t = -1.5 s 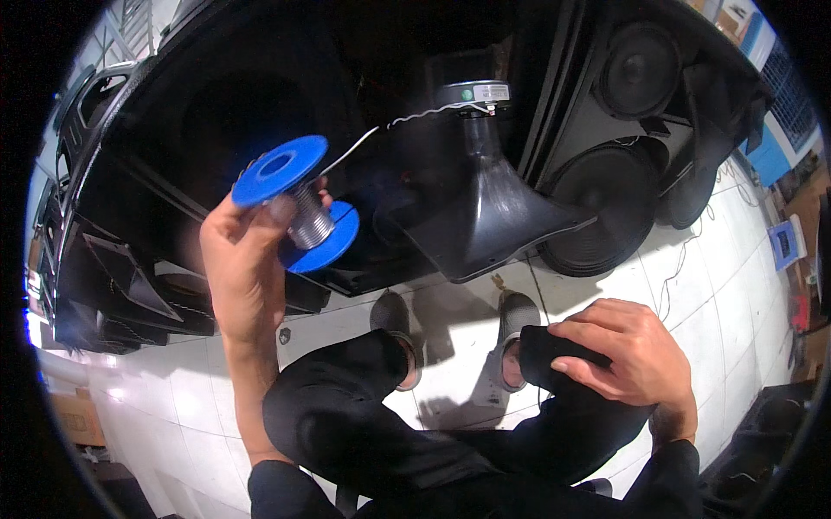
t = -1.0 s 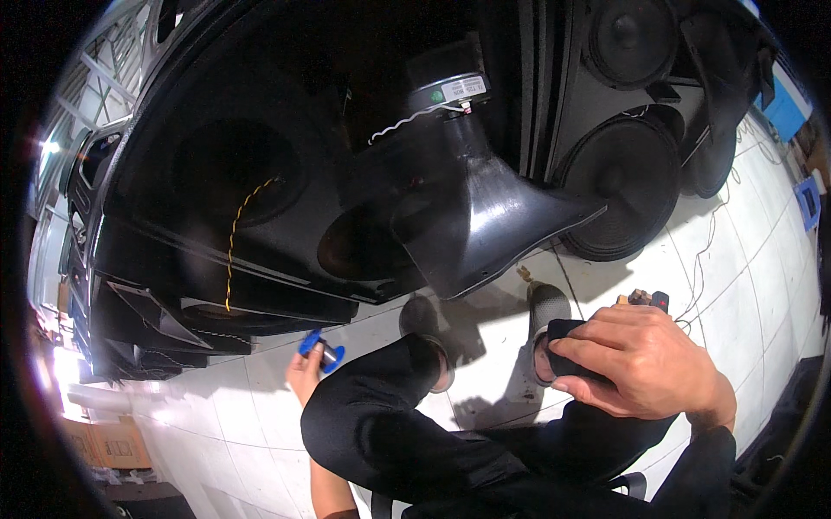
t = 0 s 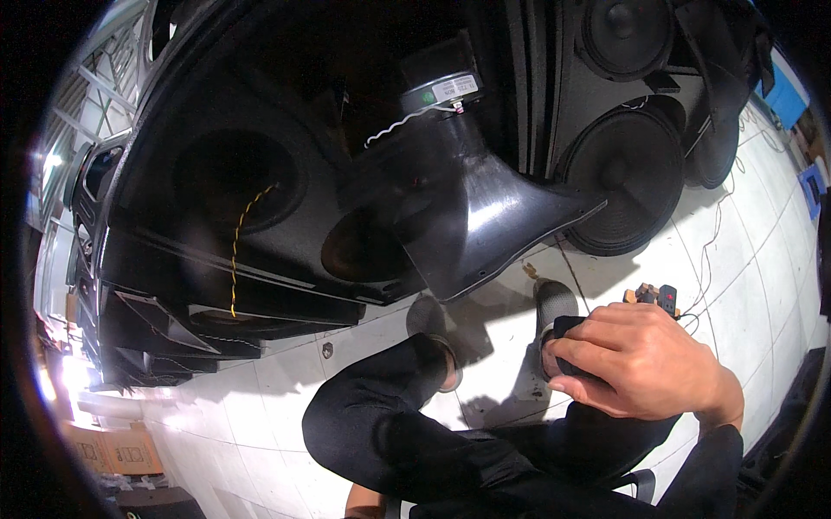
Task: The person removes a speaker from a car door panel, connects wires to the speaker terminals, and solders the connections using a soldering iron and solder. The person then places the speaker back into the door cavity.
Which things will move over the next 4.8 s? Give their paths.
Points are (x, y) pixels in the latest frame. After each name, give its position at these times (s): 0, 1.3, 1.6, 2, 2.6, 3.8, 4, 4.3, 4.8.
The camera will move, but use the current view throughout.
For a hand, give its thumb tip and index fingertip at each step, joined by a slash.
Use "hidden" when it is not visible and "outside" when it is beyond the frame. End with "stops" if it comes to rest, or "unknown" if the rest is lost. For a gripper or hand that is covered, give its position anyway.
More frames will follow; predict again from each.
black horn tweeter with driver: (483, 197) (483, 197) (483, 197) (483, 197) (483, 197) (444, 177) (445, 188) (431, 195) (418, 198)
white and black twisted wire: (403, 121) (403, 122) (404, 120) (405, 120) (417, 113) (381, 199) hidden hidden hidden
left hand: (389, 428)/(392, 428) (405, 131)/(397, 119) (401, 128)/(396, 118) (404, 129)/(397, 114) (421, 147)/(407, 111) (410, 258)/(421, 207) (398, 260)/(401, 211) (397, 266)/(393, 238) (376, 261)/(385, 272)
right hand: (560, 388)/(563, 353) (558, 386)/(577, 358) (562, 383)/(583, 358) (564, 384)/(581, 358) (565, 381)/(572, 352) (574, 389)/(579, 357) (576, 392)/(581, 359) (573, 398)/(579, 362) (572, 400)/(581, 365)

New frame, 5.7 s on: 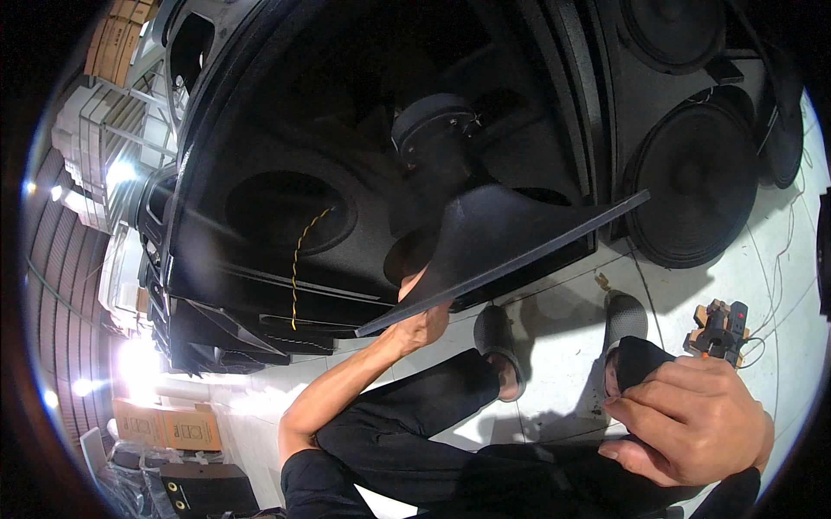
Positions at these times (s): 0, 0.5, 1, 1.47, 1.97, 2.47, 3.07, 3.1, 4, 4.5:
black horn tweeter with driver: (478, 210) (465, 196) (458, 131) (461, 135) (518, 198) (511, 189) (519, 192) (518, 190) (451, 129) (450, 130)
left hand: (437, 282)/(447, 287) (434, 274)/(443, 263) (395, 195)/(411, 199) (456, 237)/(454, 235) (476, 270)/(473, 233) (474, 263)/(476, 239) (476, 268)/(472, 233) (476, 269)/(472, 233) (464, 223)/(467, 222) (506, 304)/(502, 285)
right hand: (600, 448)/(618, 411) (600, 446)/(617, 408) (606, 439)/(624, 403) (603, 436)/(618, 403) (602, 441)/(621, 405) (602, 441)/(621, 408) (602, 443)/(621, 411) (602, 442)/(622, 411) (613, 425)/(629, 390) (617, 412)/(630, 379)

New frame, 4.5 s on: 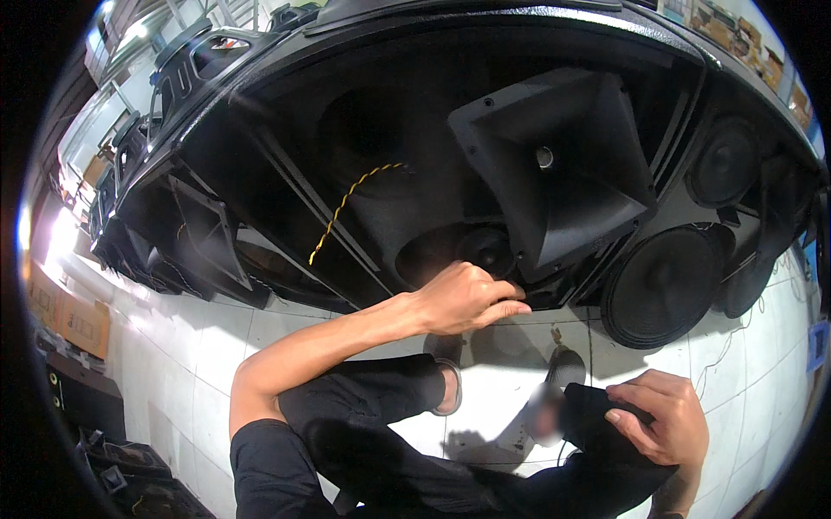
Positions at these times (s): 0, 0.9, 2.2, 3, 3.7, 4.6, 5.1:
small round black speaker: (487, 250) (487, 250) hidden hidden (465, 331) (406, 414) (533, 329)
left hand: (520, 317)/(514, 301) (450, 314)/(445, 305) (466, 242)/(465, 242) (466, 244)/(460, 240) (451, 299)/(442, 283) (244, 333)/(295, 382) (424, 501)/(345, 343)
right hand: (606, 417)/(616, 395) (603, 424)/(615, 400) (515, 369)/(535, 369) (522, 361)/(542, 365) (539, 405)/(554, 379) outside/(444, 504) (662, 367)/(628, 316)

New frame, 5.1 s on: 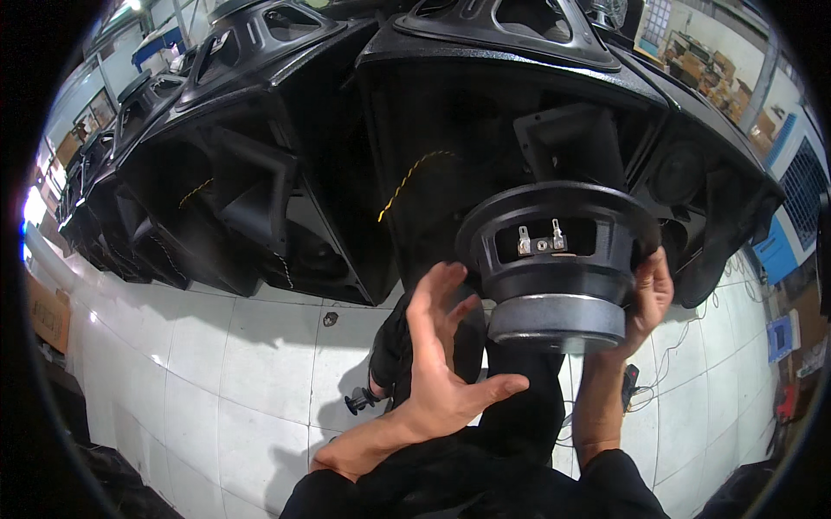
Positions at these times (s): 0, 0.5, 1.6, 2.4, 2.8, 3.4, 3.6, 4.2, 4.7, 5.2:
small round black speaker: (556, 270) (525, 312) (513, 285) (508, 274) (507, 273) (503, 277) (505, 280) (502, 271) (487, 241) (472, 244)
left hand: (529, 383)/(439, 268) (557, 366)/(482, 313) (532, 324)/(497, 289) (524, 323)/(492, 281) (523, 321)/(493, 281) (529, 325)/(505, 290) (528, 329)/(503, 289) (528, 317)/(500, 276) (512, 298)/(474, 241) (470, 299)/(462, 247)
right hand: (653, 259)/(628, 237) (602, 299)/(580, 273) (552, 272)/(551, 262) (556, 263)/(555, 246) (549, 259)/(548, 247) (541, 270)/(539, 251) (545, 265)/(541, 249) (541, 259)/(530, 232) (492, 310)/(531, 266) (490, 290)/(506, 265)

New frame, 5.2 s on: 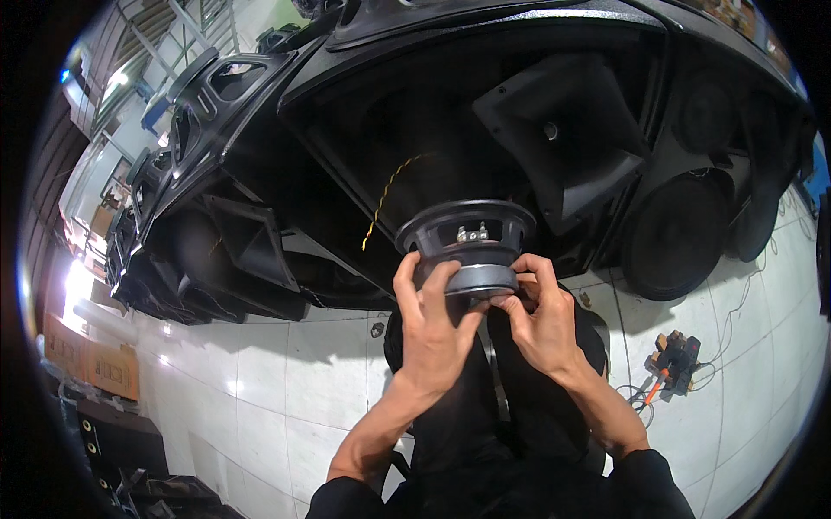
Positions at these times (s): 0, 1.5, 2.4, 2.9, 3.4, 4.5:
small round black speaker: (470, 252) (457, 232) (464, 231) (462, 230) stops
yellow and black twisted wire: (386, 193) (386, 193) (386, 193) (386, 193) (386, 193) (425, 208)
left hand: (479, 310)/(450, 262) (453, 272)/(441, 249) (455, 270)/(446, 249) (457, 267)/(448, 245) (454, 268)/(438, 243) (428, 236)/(445, 242)
right hand: (501, 297)/(513, 268) (489, 272)/(499, 245) (495, 272)/(504, 247) (499, 268)/(502, 241) (501, 267)/(504, 244) (442, 256)/(433, 277)

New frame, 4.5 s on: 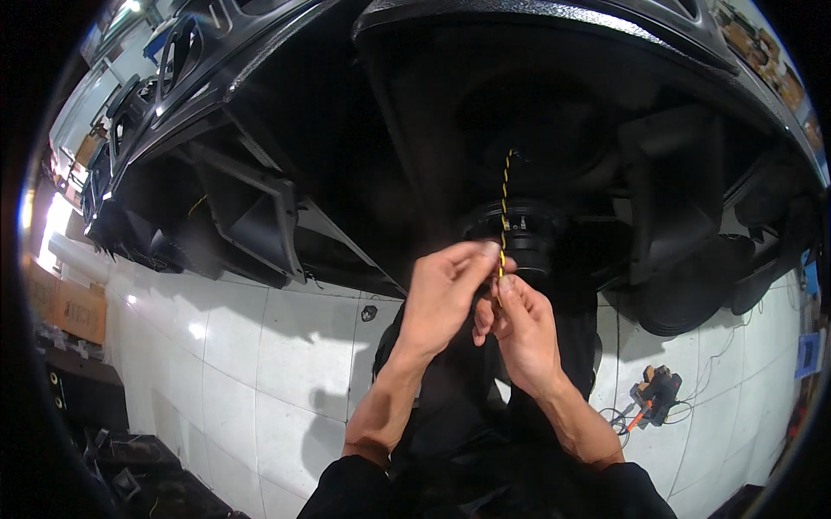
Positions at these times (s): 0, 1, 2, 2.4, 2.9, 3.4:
yellow and black twisted wire: (504, 221) (492, 210) (472, 204) (471, 206) (494, 212) (503, 216)
left hand: (491, 249)/(502, 256) (488, 246)/(494, 252) (465, 220)/(477, 219) (463, 221)/(480, 218) (488, 228)/(501, 227) (501, 239)/(513, 240)
right hand: (505, 277)/(489, 300) (623, 336)/(619, 339) (665, 514)/(638, 475) (668, 500)/(637, 473) (550, 297)/(534, 294) (500, 273)/(489, 269)

